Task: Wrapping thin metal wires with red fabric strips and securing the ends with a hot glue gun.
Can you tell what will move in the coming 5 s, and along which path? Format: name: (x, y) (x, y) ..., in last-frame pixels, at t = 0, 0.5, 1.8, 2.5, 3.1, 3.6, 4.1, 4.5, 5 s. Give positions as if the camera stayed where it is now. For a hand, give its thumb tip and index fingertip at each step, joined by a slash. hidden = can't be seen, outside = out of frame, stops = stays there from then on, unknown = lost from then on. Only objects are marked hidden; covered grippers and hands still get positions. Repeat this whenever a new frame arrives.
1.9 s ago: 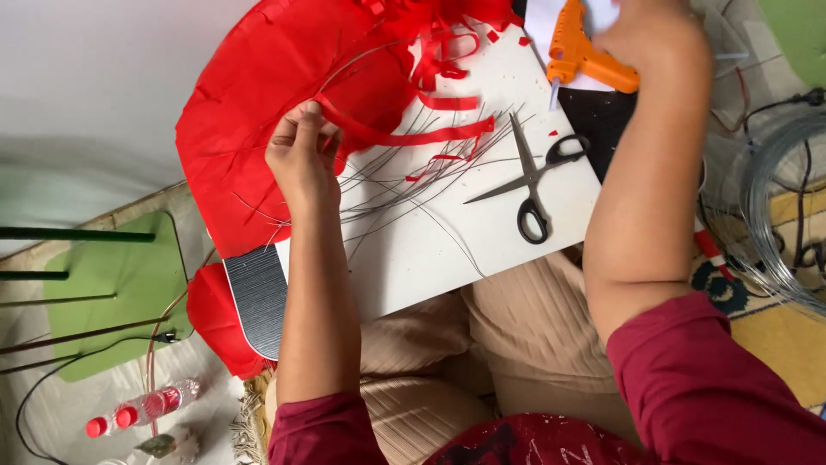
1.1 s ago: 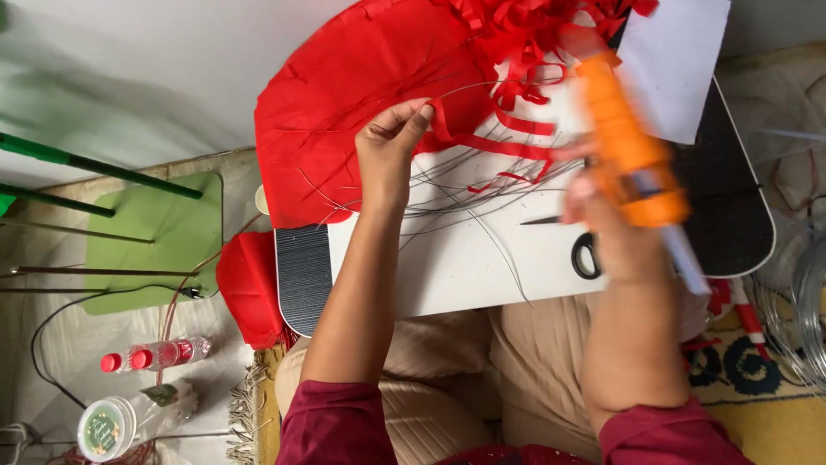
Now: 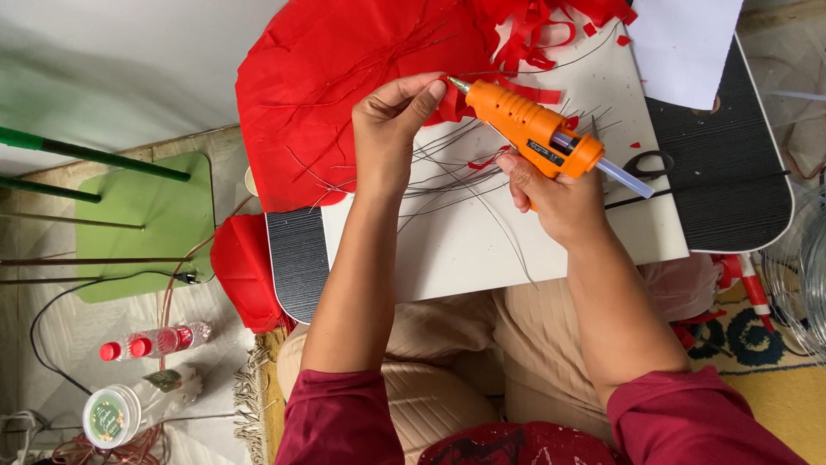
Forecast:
orange hot glue gun: (533, 129) (532, 129) (533, 128) (540, 126) (547, 124) (613, 77) (679, 29) (688, 38) (688, 38)
thin metal wire: (529, 72) (530, 75) (530, 76) (521, 68) (511, 59) (492, 58) (491, 57) (468, 63) (473, 58)
long red fabric strip: (450, 108) (450, 109) (449, 105) (450, 104) (467, 110) (501, 115) (512, 115) (521, 117) (520, 117)
left hand: (441, 90)/(440, 75) (442, 90)/(441, 75) (437, 88)/(436, 73) (432, 84)/(430, 72) (427, 84)/(425, 72) (407, 77)/(404, 67) (400, 73)/(402, 66) (400, 73)/(399, 65) (420, 78)/(421, 76)
right hand: (503, 158)/(514, 162) (504, 159)/(511, 159) (502, 157)/(515, 158) (507, 153)/(522, 162) (512, 147)/(527, 156) (591, 119)/(629, 96) (697, 82)/(707, 25) (490, 43)/(468, 50) (468, 49)/(473, 65)

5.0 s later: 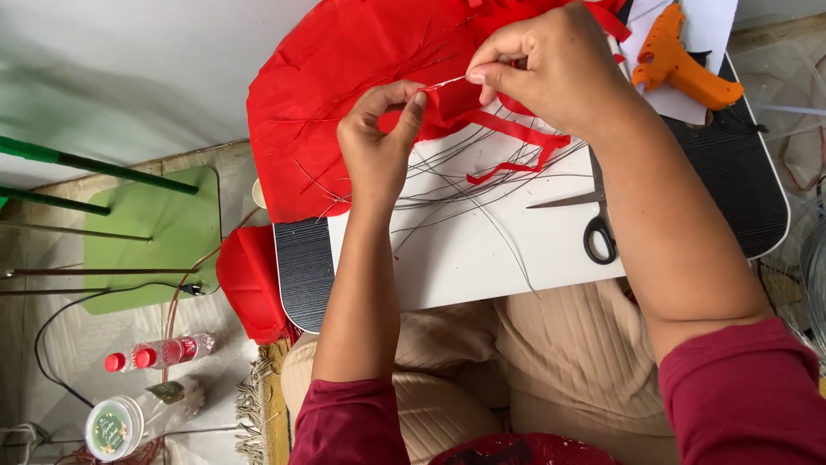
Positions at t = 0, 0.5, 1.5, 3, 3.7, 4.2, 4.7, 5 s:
thin metal wire: (471, 76) (483, 90) (485, 98) (473, 97) (481, 107) stops
long red fabric strip: (516, 130) (517, 133) (502, 134) (475, 137) (507, 137) (508, 136) (510, 137) (499, 137)
left hand: (421, 95)/(422, 93) (434, 104)/(435, 105) (438, 117)/(439, 116) (427, 111)/(426, 109) (446, 124)/(450, 121) (451, 127)/(451, 122) (444, 125)/(451, 128) (441, 125)/(445, 131)
right hand: (467, 68)/(471, 83) (477, 81)/(483, 92) (487, 86)/(486, 99) (436, 140)/(461, 95) (479, 103)/(469, 102) (479, 105)/(488, 109) (475, 103)/(485, 104) (475, 107)/(476, 96)

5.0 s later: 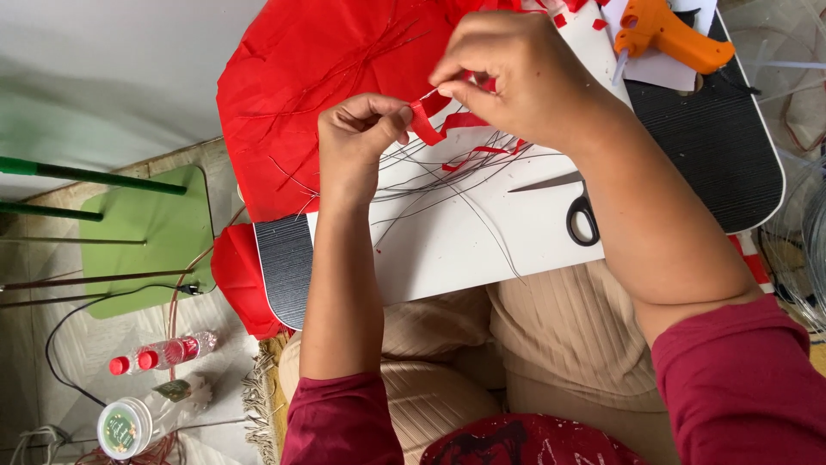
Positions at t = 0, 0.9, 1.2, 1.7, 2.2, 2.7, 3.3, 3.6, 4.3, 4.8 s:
thin metal wire: (444, 84) (425, 36) (424, 41) (422, 101) (433, 100) (454, 94) (435, 92) (434, 105) stops
long red fabric strip: (467, 120) (481, 167) (460, 176) (496, 170) (511, 164) (514, 144) (509, 169) (481, 182) (496, 179) (487, 182)
left hand: (407, 110)/(412, 116) (385, 93)/(386, 95) (390, 99)/(396, 100) (407, 113)/(413, 121) (435, 106)/(427, 106) (422, 108)/(417, 114) (406, 101)/(403, 98) (420, 105)/(420, 107) stops
right hand: (437, 89)/(436, 78) (409, 104)/(416, 83) (435, 75)/(415, 89) (407, 89)/(447, 84) (425, 76)/(463, 80) (459, 62)/(453, 109) (448, 89)/(440, 90) (466, 50)/(434, 91) (437, 76)/(442, 92) (443, 68)/(440, 94)

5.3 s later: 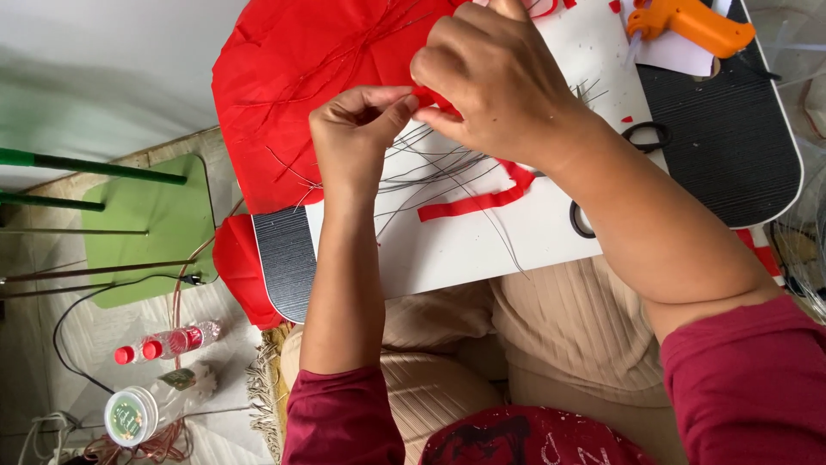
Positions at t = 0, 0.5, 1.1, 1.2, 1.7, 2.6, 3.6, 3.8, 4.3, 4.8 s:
thin metal wire: (426, 103) (428, 83) (434, 73) (440, 76) (445, 74) (445, 83) (461, 65) (461, 32) (468, 46) (440, 84)
long red fabric strip: (519, 174) (527, 164) (540, 158) (544, 158) (544, 158) (539, 167) (493, 137) (493, 135) (464, 191) (457, 183)
left hand: (415, 99)/(411, 91) (404, 91)/(412, 97) (393, 80)/(406, 103) (394, 76)/(415, 101) (407, 95)/(409, 97) (386, 81)/(390, 85) (406, 83)/(412, 90) (376, 77)/(378, 87) (410, 83)/(402, 58) (404, 85)/(406, 87)
right hand: (416, 99)/(438, 82) (422, 65)/(450, 76) (430, 108)/(438, 105) (429, 109)/(437, 105) (432, 107)/(444, 107) (438, 121)/(447, 121) (423, 90)/(429, 87) (448, 38)/(451, 60) (446, 71)/(450, 76) (405, 106)/(424, 99)

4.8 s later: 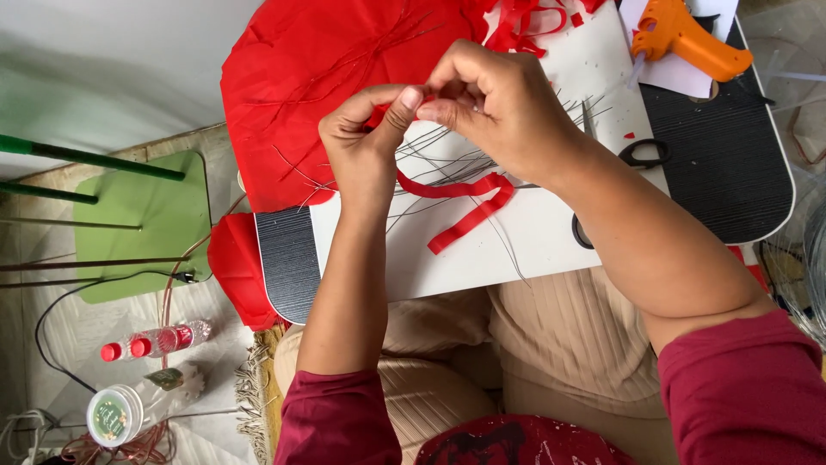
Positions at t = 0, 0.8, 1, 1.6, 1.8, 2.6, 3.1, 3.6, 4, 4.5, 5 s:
thin metal wire: (452, 93) (470, 115) (470, 118) (435, 82) (459, 68) (508, 22) (484, 74) (483, 60) (476, 83) (473, 82) (476, 94)
long red fabric strip: (465, 190) (468, 193) (471, 194) (468, 220) (469, 218) (465, 219) (458, 209) (453, 207) (466, 191) (465, 177) (475, 170)
left hand: (417, 92)/(418, 95) (404, 79)/(416, 83) (403, 77)/(415, 83) (400, 76)/(469, 98) (428, 90)/(450, 79) (442, 104)/(441, 109) (411, 86)/(439, 108) (441, 101)/(440, 101) (450, 107)/(448, 104) (446, 107)/(445, 95) (452, 111)/(453, 103)
right hand: (417, 113)/(436, 107) (752, 31)/(703, 18) (536, 81)/(511, 55) (419, 120)/(420, 114) (427, 104)/(449, 101) (484, 12)/(505, 44) (450, 111)/(456, 103) (465, 73)/(468, 69) (453, 89)/(459, 90) (452, 96)/(454, 95) (471, 95)/(470, 98)

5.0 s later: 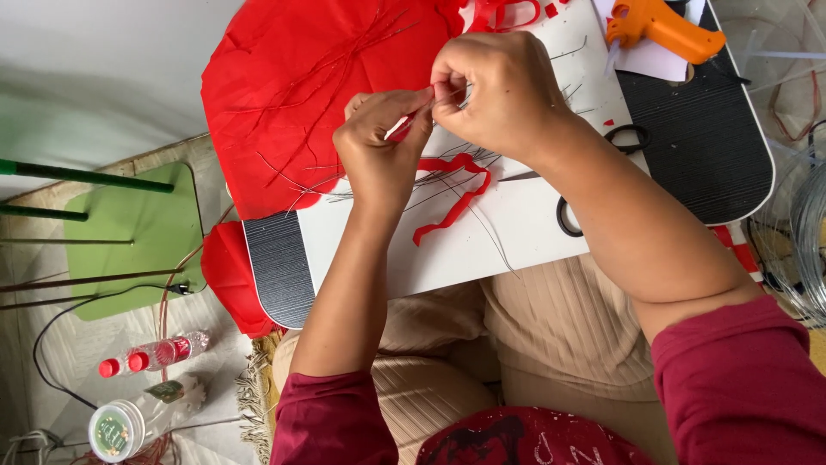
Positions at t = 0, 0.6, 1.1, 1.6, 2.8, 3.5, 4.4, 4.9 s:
orange hot glue gun: (645, 18) (645, 18) (645, 18) (645, 18) outside (500, 5) (496, 17) (499, 18)
thin metal wire: (454, 87) (454, 51) (458, 75) (477, 55) (426, 90) (437, 102) stops
left hand: (433, 105)/(432, 97) (425, 98)/(422, 87) (435, 105)/(432, 94) (405, 95)/(404, 89) (387, 70)/(389, 80) (403, 86)/(407, 78) stops
right hand: (450, 88)/(449, 92) (449, 77)/(453, 84) (451, 83)/(460, 84) (448, 54)/(455, 47) (642, 36)/outside (506, 49)/(475, 29) (494, 67)/(494, 72) (494, 69)/(498, 76)

